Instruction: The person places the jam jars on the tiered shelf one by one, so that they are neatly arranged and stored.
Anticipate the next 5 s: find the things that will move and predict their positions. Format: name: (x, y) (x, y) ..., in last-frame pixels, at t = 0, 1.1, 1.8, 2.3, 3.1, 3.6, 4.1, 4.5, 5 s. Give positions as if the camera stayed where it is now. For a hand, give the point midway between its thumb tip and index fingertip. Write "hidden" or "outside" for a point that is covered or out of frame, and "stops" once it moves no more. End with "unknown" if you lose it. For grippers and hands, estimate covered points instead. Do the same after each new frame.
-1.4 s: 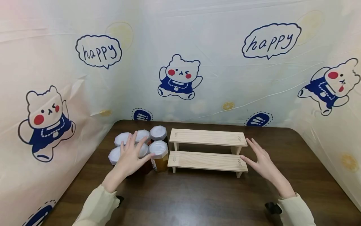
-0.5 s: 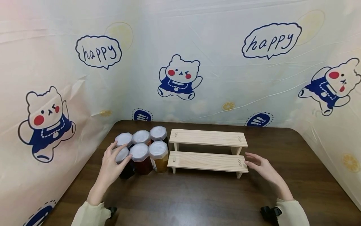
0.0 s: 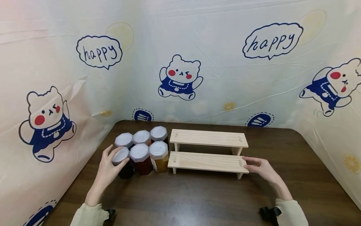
dark jam jar with white lid: (122, 163) (122, 164) (115, 157) (112, 149) (129, 139) (150, 135) (180, 131) (198, 129) (212, 128)
left hand: (119, 155) (117, 158) (110, 149) (106, 140) (124, 129) (148, 127) (180, 124) (199, 121) (213, 119)

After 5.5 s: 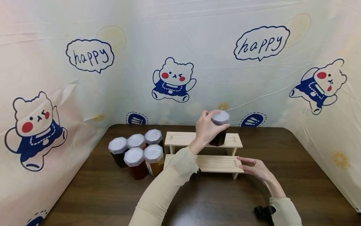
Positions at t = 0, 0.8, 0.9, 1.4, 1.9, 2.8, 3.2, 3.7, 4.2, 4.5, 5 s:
dark jam jar with white lid: (219, 128) (227, 128) stops
left hand: (220, 119) (228, 119) (228, 120) (219, 122) (216, 134) (188, 143) (174, 146) (156, 148) (143, 152) (138, 155) (134, 158)

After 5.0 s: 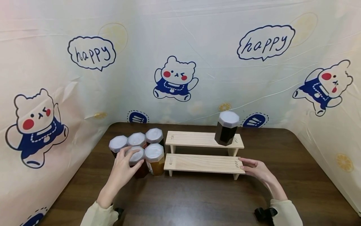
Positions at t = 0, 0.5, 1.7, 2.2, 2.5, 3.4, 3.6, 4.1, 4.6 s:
red jam jar with white lid: (137, 162) (137, 162) (137, 162) (135, 164) (132, 161) (132, 145) (136, 143) (149, 140) (162, 139)
left hand: (135, 157) (135, 158) (135, 159) (132, 157) (127, 153) (129, 139) (133, 137) (148, 134) (161, 133)

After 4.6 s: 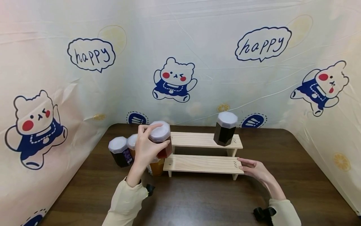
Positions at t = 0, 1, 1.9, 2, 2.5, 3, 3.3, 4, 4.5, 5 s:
red jam jar with white lid: (161, 139) (185, 135) (199, 131) (201, 130) (204, 128) stops
left hand: (160, 134) (186, 129) (200, 125) (201, 124) (204, 121) (205, 121) (199, 122) (191, 133) (181, 140) (167, 143)

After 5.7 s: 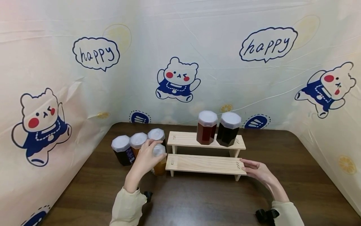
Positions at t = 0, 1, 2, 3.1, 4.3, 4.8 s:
yellow jam jar with white lid: (158, 159) (158, 159) (158, 159) (158, 144) (180, 130) (185, 128)
left hand: (159, 149) (156, 154) (156, 154) (156, 139) (177, 124) (183, 122)

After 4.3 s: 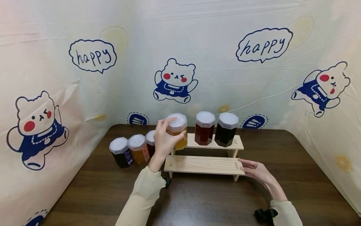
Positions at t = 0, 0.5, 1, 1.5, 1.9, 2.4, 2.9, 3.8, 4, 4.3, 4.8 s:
yellow jam jar with white lid: (178, 131) (183, 129) (185, 128) stops
left hand: (175, 125) (181, 122) (183, 121) (185, 121) (184, 121) (177, 122) (169, 128) (145, 136) (140, 138) (133, 141) (123, 145)

